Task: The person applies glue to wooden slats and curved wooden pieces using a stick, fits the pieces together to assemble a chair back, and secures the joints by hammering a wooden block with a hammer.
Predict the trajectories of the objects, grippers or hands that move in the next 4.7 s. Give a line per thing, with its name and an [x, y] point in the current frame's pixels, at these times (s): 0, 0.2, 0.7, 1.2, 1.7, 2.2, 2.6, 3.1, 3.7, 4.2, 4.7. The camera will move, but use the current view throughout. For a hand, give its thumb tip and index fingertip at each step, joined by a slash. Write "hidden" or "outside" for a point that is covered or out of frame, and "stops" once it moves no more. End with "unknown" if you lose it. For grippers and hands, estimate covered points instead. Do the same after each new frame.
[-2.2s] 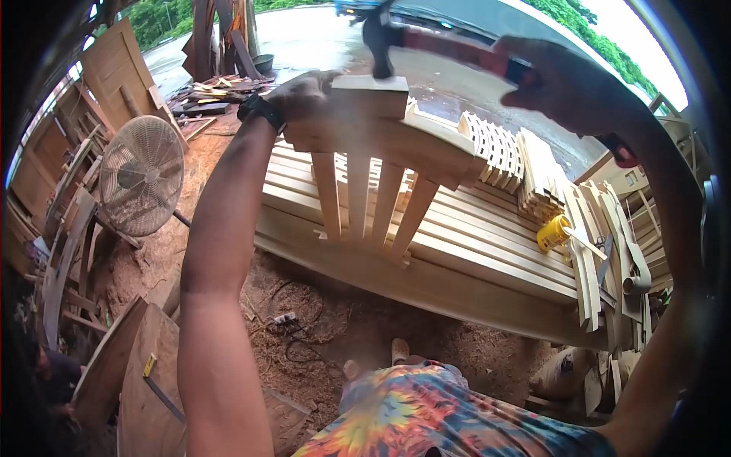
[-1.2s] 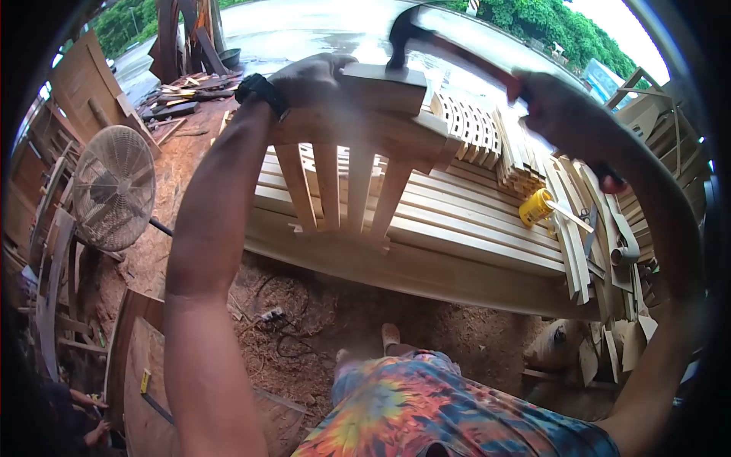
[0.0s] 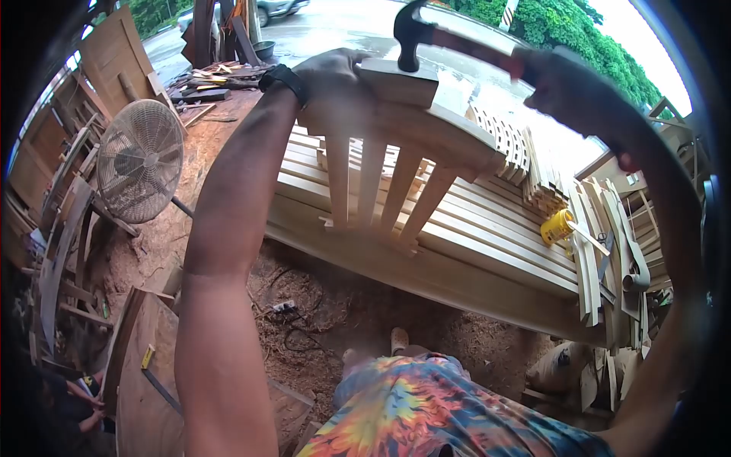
claw hammer with orange and black handle: [503, 62] [594, 71] [499, 81] [534, 85] [515, 244] stops
small wooden block: [396, 85] [400, 83] [399, 84] [398, 82] [385, 56] [539, 225] [522, 214] stops
slatted wooden chair back: [386, 174] [386, 174] [386, 174] [386, 174] [386, 174] [386, 174] [376, 178] [358, 184] [382, 166] [409, 191] [408, 200]
left hand: [366, 94]/[374, 73] [364, 92]/[374, 71] [363, 90]/[373, 68] [366, 86]/[381, 66] [366, 51]/[356, 31] [536, 245]/[523, 208] [362, 201]/[337, 193] [321, 187]/[313, 185] [366, 117]/[353, 139] [417, 156]/[397, 168] [428, 170]/[397, 176]
right hand: [527, 91]/[511, 66] [540, 32]/[534, 17] [527, 103]/[510, 69] [537, 122]/[544, 104] [503, 251]/[510, 250] [552, 252]/[535, 197] [520, 217]/[523, 215] [439, 249]/[445, 207] [399, 188]/[400, 179] [456, 182]/[467, 161] [448, 211]/[461, 189]

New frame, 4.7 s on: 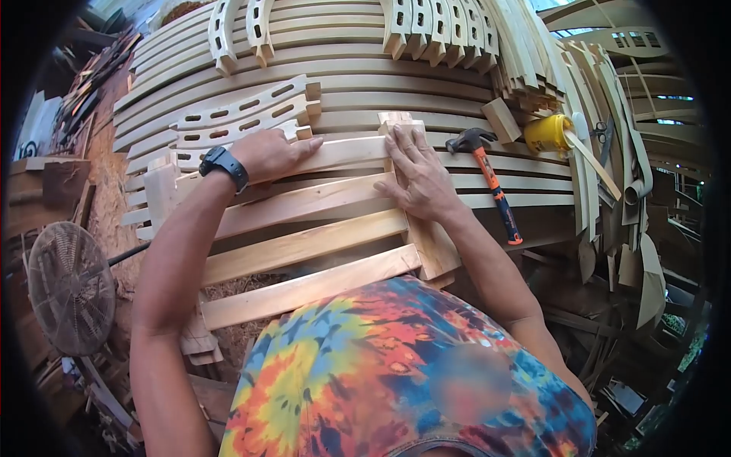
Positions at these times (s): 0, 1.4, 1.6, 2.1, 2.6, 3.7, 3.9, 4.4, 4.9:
slatted wooden chair back: [306, 223] [301, 223] [300, 222] [310, 220] [292, 228] [283, 137] [282, 133] [279, 140] [296, 138]
left hand: [321, 139]/[280, 162] [329, 136]/[281, 169] [327, 137]/[280, 169] [328, 134]/[282, 159] [327, 137]/[287, 157] [279, 61]/[269, 97] [280, 63]/[267, 100] [277, 68]/[269, 107] [278, 71]/[269, 107]
right hand: [379, 181]/[391, 132] [409, 237]/[421, 187] [394, 254]/[409, 208] [406, 279]/[419, 229] [403, 280]/[412, 231] [221, 245]/[199, 181] [228, 252]/[208, 185] [254, 268]/[235, 205] [229, 256]/[204, 179]

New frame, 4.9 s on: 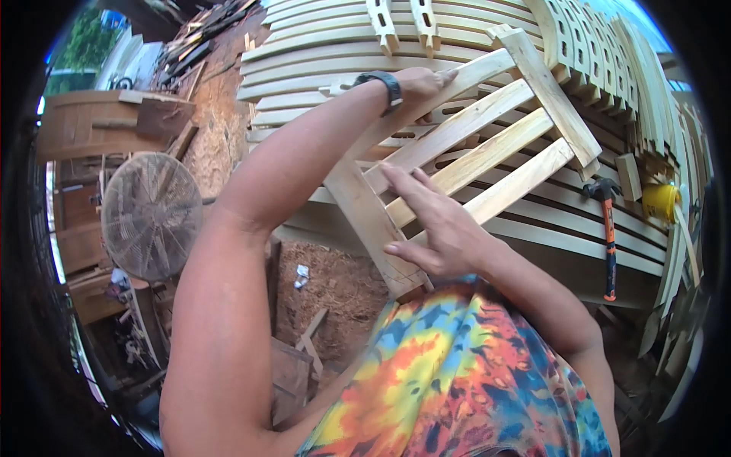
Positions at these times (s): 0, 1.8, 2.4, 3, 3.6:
slatted wooden chair back: [466, 143] [446, 116] [410, 78] [420, 76] [417, 65]
left hand: [458, 70]/[438, 101] [402, 63]/[397, 38] [336, 35]/[356, 51] [357, 36]/[370, 47] [362, 60]/[371, 68]
right hand: [391, 245]/[389, 160] [580, 232]/[600, 211] [603, 250]/[596, 221] [556, 305]/[565, 299] [607, 273]/[605, 255]

